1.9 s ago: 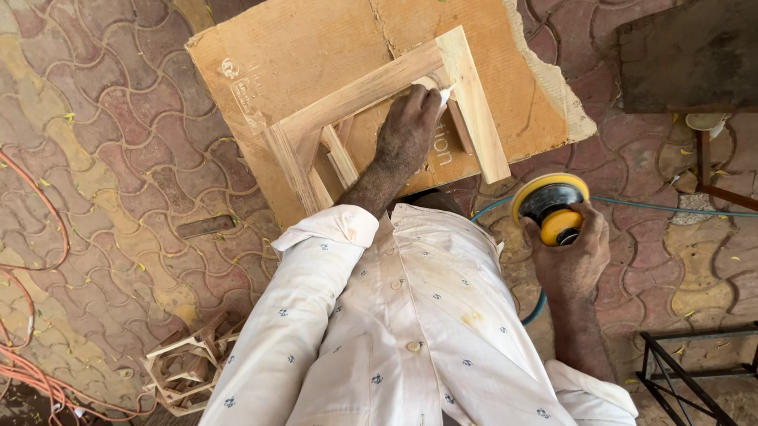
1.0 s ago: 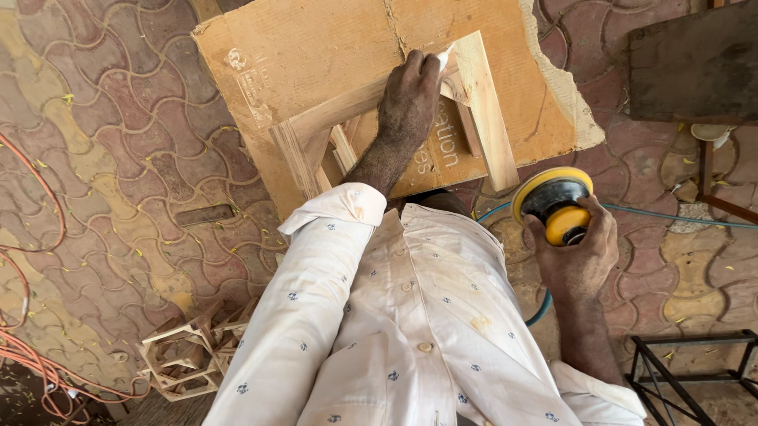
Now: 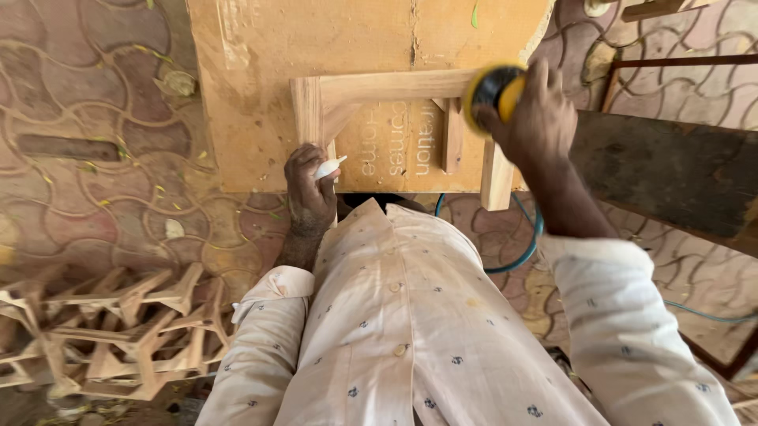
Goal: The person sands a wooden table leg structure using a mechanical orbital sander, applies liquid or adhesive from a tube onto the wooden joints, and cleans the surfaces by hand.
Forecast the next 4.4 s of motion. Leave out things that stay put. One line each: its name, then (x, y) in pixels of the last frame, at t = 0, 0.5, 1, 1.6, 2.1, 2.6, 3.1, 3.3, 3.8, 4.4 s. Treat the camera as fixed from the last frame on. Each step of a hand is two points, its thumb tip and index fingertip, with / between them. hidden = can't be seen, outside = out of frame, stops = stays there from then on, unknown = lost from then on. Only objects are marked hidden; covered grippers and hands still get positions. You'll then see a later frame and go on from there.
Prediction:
yellow and black orbital sander: (499, 99) (519, 99) (523, 125) (529, 128) (515, 66) (518, 124) (511, 62) (430, 61) (340, 55) (471, 229)
small white glue tube: (329, 168) (337, 160) (337, 158) (337, 156) (338, 151) (332, 157) (321, 152) (305, 157) (278, 172) (317, 96)
wooden table leg frame: (397, 116) (400, 115) (405, 113) (406, 110) (407, 103) (407, 107) (404, 101) (382, 104) (403, 101) (427, 98)
left hand: (334, 164)/(322, 156) (343, 161)/(325, 153) (341, 158)/(327, 150) (343, 157)/(328, 147) (344, 152)/(327, 141) (337, 155)/(320, 143) (326, 156)/(312, 143) (312, 163)/(296, 148) (285, 173)/(270, 164) (322, 106)/(308, 92)
right hand: (480, 113)/(535, 66) (501, 123)/(557, 67) (503, 148)/(556, 95) (509, 150)/(567, 96) (498, 81)/(570, 12) (495, 135)/(573, 87) (492, 80)/(565, 7) (413, 86)/(463, 12) (331, 84)/(359, 5) (449, 238)/(495, 223)

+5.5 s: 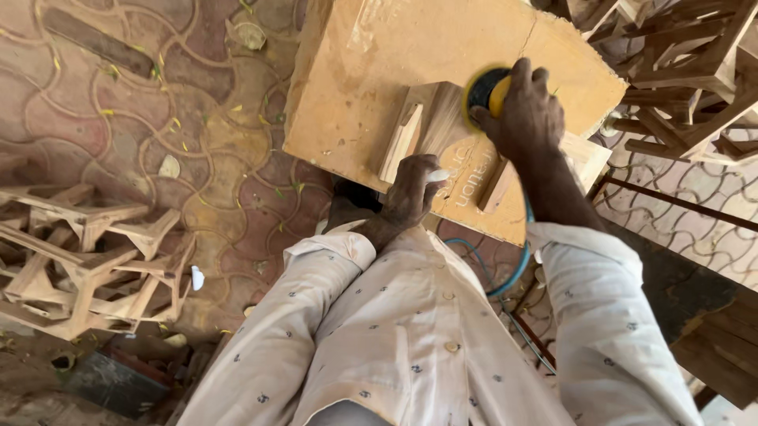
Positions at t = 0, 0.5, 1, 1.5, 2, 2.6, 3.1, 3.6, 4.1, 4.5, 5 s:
yellow and black orbital sander: (490, 96) (486, 101) (497, 88) (490, 66) (474, 145) (497, 112) (582, 227) (581, 114) (556, 264) (569, 330) (586, 308)
small white glue tube: (438, 176) (434, 176) (435, 173) (370, 186) (357, 174) (372, 173) (390, 176) (493, 151) (560, 100) (564, 83) (463, 24)
wooden table leg frame: (486, 148) (478, 147) (481, 142) (514, 142) (514, 142) (514, 142) (514, 142) (514, 142) (433, 125) (423, 132) (485, 141)
left hand: (444, 183)/(436, 167) (441, 177)/(435, 164) (443, 180)/(434, 164) (377, 189)/(372, 181) (368, 176)/(361, 166) (386, 176)/(375, 168) (401, 177)/(396, 166) (508, 158)/(503, 147) (565, 110)/(555, 92) (574, 95)/(551, 77) (473, 32)/(466, 46)
right hand: (475, 116)/(523, 74) (471, 117)/(516, 64) (476, 112)/(528, 65) (468, 78)/(524, 40) (458, 157)/(495, 121) (484, 131)/(536, 97) (565, 228)/(632, 223) (571, 110)/(625, 96) (539, 269)/(577, 256) (553, 324)/(585, 336) (569, 300)/(610, 317)

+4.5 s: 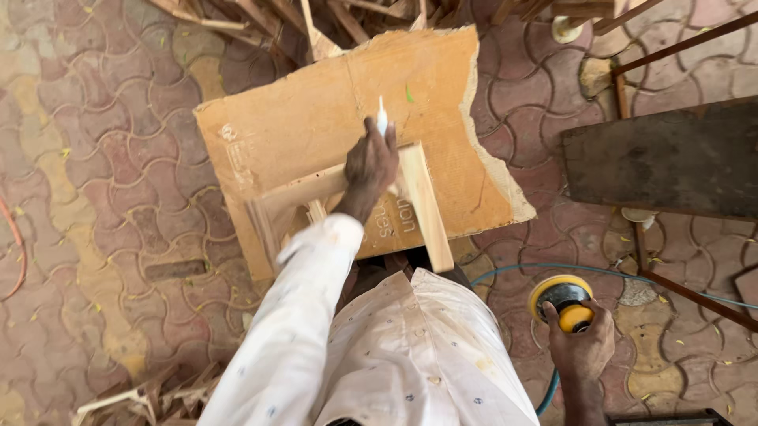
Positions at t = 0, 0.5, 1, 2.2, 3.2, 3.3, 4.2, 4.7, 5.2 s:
yellow and black orbital sander: (564, 304) (506, 287) (344, 181) (428, 257) (423, 224) (405, 182) (271, 166) (272, 167) (323, 162)
small white glue tube: (381, 120) (261, 149) (216, 221) (297, 206) (304, 205) (285, 219) (176, 271) (180, 268) (180, 294)
wooden table leg frame: (346, 204) (390, 182) (383, 188) (401, 165) (407, 164) (399, 160) stops
left hand: (392, 123)/(373, 121) (268, 150)/(278, 157) (223, 219)/(236, 211) (293, 228)/(283, 210) (293, 210)/(290, 202) (286, 230)/(276, 225) (180, 276)/(174, 271) (179, 272)/(179, 267) (183, 298)/(183, 291)
right hand: (543, 306)/(584, 302) (488, 288)/(531, 284) (336, 191)/(357, 147) (413, 268)/(446, 246) (407, 233)/(441, 208) (399, 198)/(423, 153) (269, 186)/(267, 137) (272, 190)/(273, 139) (314, 181)/(334, 121)

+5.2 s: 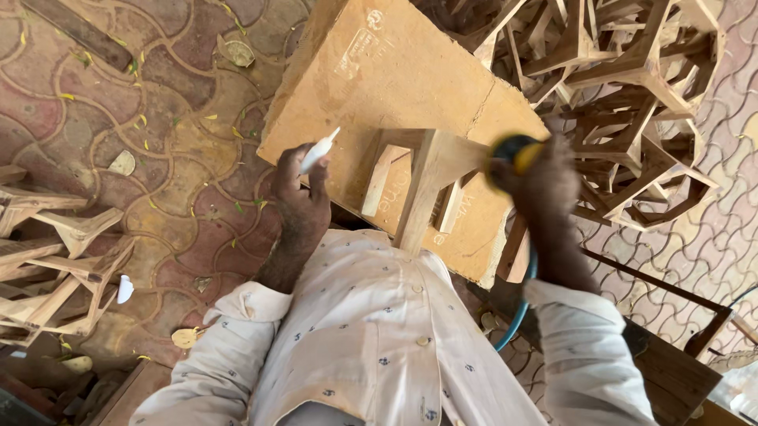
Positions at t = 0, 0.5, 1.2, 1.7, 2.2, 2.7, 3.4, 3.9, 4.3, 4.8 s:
yellow and black orbital sander: (515, 162) (571, 187) (553, 150) (530, 311) (549, 305) (534, 204) (475, 120) (486, 171) (536, 169) (514, 247)
small white glue tube: (317, 151) (429, 160) (426, 164) (415, 139) (407, 145) (398, 159) (370, 189) (392, 182) (391, 193) (383, 204)
wooden table leg frame: (456, 181) (467, 195) (417, 176) (419, 172) (422, 176) (433, 171) (446, 178) (441, 175) (384, 171) (369, 162)
left hand: (323, 159)/(316, 150) (430, 167)/(422, 154) (426, 170)/(429, 154) (420, 149)/(411, 134) (416, 149)/(406, 141) (407, 166)/(396, 164) (376, 197)/(365, 184) (396, 193)/(385, 178) (393, 206)/(389, 186) (397, 206)/(389, 188)
right hand: (495, 167)/(558, 146) (547, 188)/(610, 177) (537, 148)/(589, 140) (511, 311)/(548, 322) (527, 307)/(566, 319) (523, 206)/(564, 195) (455, 146)/(497, 100) (467, 192)/(508, 161) (521, 183)/(561, 169) (502, 244)/(525, 243)

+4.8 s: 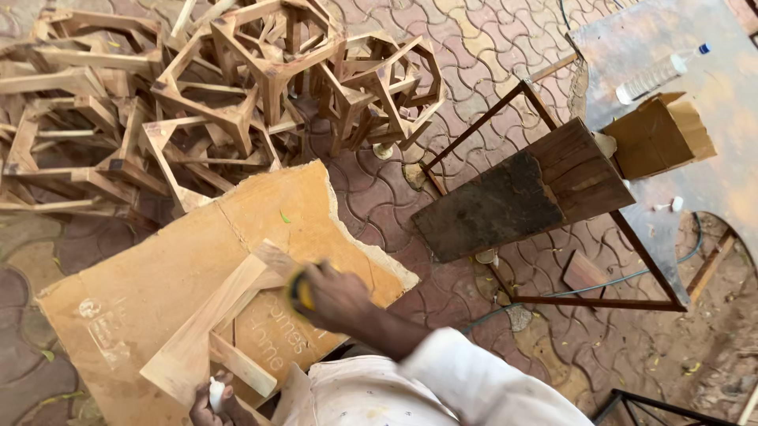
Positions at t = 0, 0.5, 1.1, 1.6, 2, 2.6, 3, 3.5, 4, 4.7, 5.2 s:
yellow and black orbital sander: (306, 292) (322, 268) (401, 327) (390, 317) (386, 325) (387, 326) (282, 280) (200, 232) (262, 261) (258, 256) (288, 264)
small white glue tube: (217, 394) (204, 387) (199, 318) (209, 310) (208, 302) (209, 295) (193, 359) (202, 370) (210, 392) (206, 397) (197, 379)
wooden table leg frame: (237, 325) (231, 315) (186, 354) (183, 350) (186, 345) (201, 348) (234, 317) (224, 315) (234, 337) (231, 341) (221, 323)
left hand: (226, 381)/(209, 378) (206, 381)/(186, 377) (207, 320)/(194, 313) (220, 313)/(203, 311) (215, 305)/(206, 311) (218, 299)/(207, 303) (203, 353)/(184, 345) (230, 364)/(225, 361) (219, 388)/(195, 385) (221, 400)/(203, 397) (215, 404)/(197, 400)
right hand: (294, 306)/(311, 276) (317, 262)/(328, 232) (393, 335)/(418, 322) (378, 329)/(403, 311) (375, 336)/(399, 316) (377, 336)/(400, 312) (281, 309)/(278, 253) (203, 257)/(206, 205) (271, 278)/(261, 235) (259, 272)/(257, 227) (288, 280)/(293, 230)

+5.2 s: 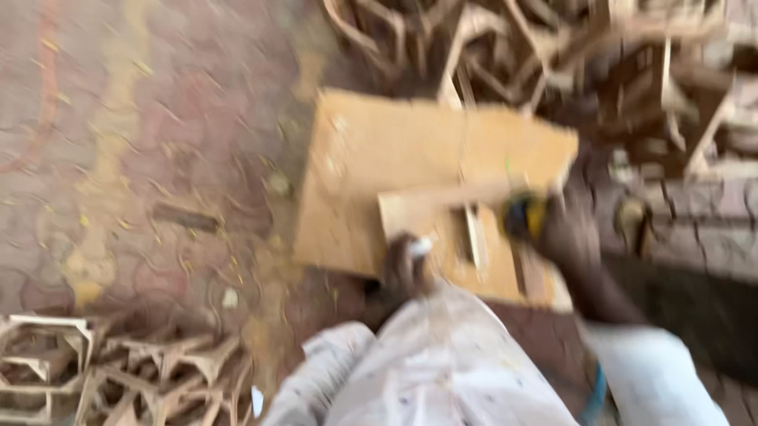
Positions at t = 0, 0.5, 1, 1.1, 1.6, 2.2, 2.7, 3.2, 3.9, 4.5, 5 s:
yellow and black orbital sander: (526, 218) (543, 310) (545, 187) (557, 219) (667, 379) (656, 380) (608, 356) (496, 183) (388, 202) (514, 272) (508, 246)
small white glue tube: (420, 246) (429, 267) (423, 260) (418, 259) (494, 147) (430, 160) (328, 185) (301, 255) (330, 266) (346, 223) (353, 218)
wooden table leg frame: (462, 222) (463, 234) (464, 231) (461, 228) (475, 227) (487, 236) (443, 219) (410, 224) (376, 235) (413, 224) (421, 221)
left hand: (420, 273)/(411, 260) (435, 269)/(425, 260) (431, 265)/(420, 254) (427, 263)/(416, 252) (502, 154)/(483, 143) (440, 167)/(434, 170) (331, 187)/(337, 179) (307, 258)/(307, 245) (336, 272)/(327, 266) (354, 228)/(347, 231) (358, 226)/(350, 225)
right hand: (515, 230)/(554, 194) (523, 325)/(555, 288) (538, 174)/(569, 154) (555, 214)/(570, 202) (651, 380)/(693, 391) (642, 379)/(682, 391) (591, 360)/(636, 364) (481, 189)/(516, 157) (388, 220)/(396, 180) (500, 283)/(531, 265) (496, 256)/(527, 235)

